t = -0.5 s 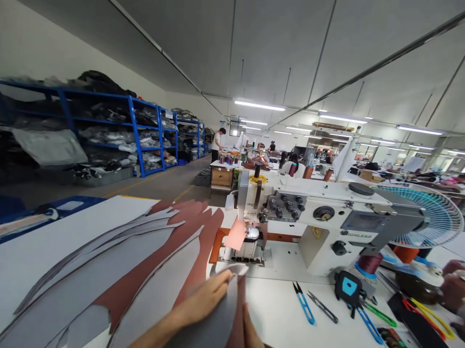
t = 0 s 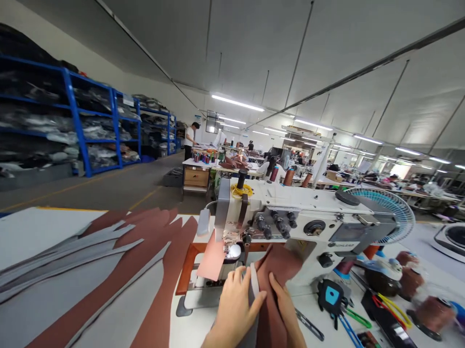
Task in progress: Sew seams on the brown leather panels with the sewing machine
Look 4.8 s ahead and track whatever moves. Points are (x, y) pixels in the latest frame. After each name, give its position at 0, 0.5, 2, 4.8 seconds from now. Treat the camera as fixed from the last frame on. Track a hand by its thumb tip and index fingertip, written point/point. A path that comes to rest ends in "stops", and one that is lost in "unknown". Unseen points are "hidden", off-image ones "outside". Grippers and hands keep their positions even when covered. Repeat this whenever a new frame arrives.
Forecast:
brown leather panel with grey backing: (267, 295) (246, 297) (243, 300) (230, 297)
left hand: (261, 293)/(254, 271) (223, 265)/(233, 261) (222, 253)/(216, 252) (223, 279)/(228, 276)
right hand: (272, 272)/(268, 272) (262, 256)/(263, 257) (255, 249)/(254, 249) unknown

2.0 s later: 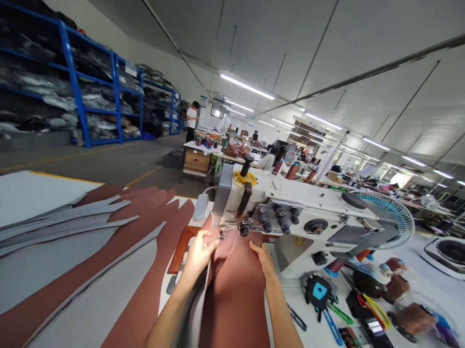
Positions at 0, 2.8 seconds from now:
brown leather panel with grey backing: (234, 290) (222, 292)
left hand: (217, 241)/(210, 238) (215, 267)/(220, 265)

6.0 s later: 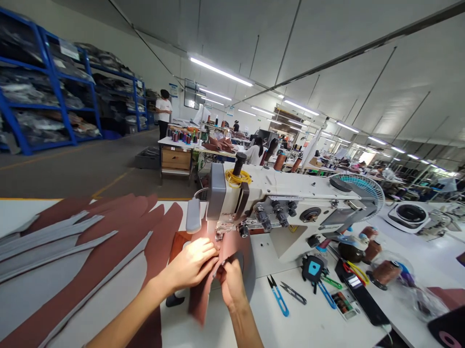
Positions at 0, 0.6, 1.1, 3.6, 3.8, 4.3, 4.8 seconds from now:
brown leather panel with grey backing: (218, 259) (210, 242) (206, 232) hidden hidden hidden hidden
brown leather panel with grey backing: (116, 290) (116, 290) (116, 290) (257, 311) (252, 298) (243, 291) (240, 286)
left hand: (215, 257)/(217, 259) (222, 267)/(222, 253) (214, 252)/(221, 249) (256, 272)/(255, 269) (237, 252)/(242, 250) (220, 249)/(214, 249) (214, 245)/(201, 251)
right hand: (219, 259)/(220, 253) (220, 252)/(217, 253) (229, 257)/(224, 257) (272, 288)/(262, 282) (272, 266)/(263, 265) (256, 255)/(255, 253) (253, 247)/(252, 249)

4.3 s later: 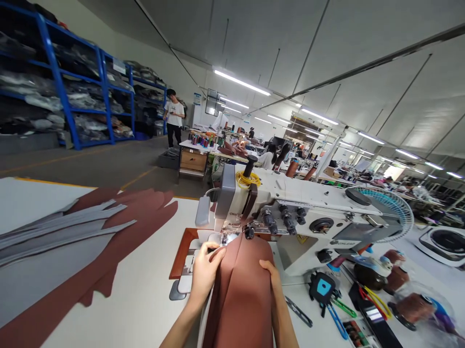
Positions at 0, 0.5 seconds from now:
left hand: (224, 249)/(219, 249) (220, 244)/(206, 249)

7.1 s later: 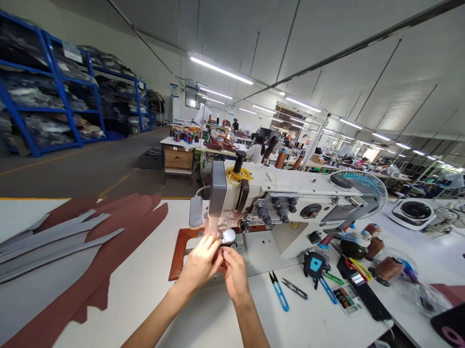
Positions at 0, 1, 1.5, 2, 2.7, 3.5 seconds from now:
brown leather panel with grey backing: (62, 283) (62, 283) outside (187, 323) (242, 301) (239, 292)
left hand: (219, 249)/(222, 246) (203, 238)/(212, 230) (93, 250)/(97, 254) (216, 276)/(214, 273) (218, 268)/(228, 262) (218, 244)/(208, 250)
right hand: (225, 252)/(220, 250) (230, 274)/(227, 275) unknown

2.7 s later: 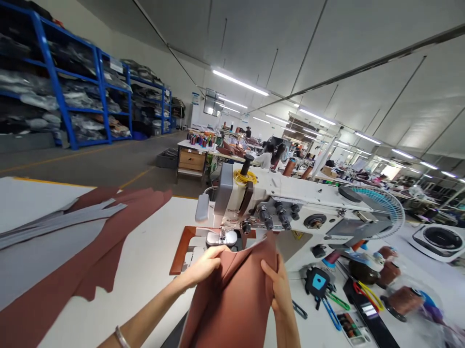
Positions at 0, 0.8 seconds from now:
left hand: (217, 266)/(227, 262) (219, 243)/(209, 248)
right hand: (262, 259)/(268, 249) (250, 235)/(254, 223)

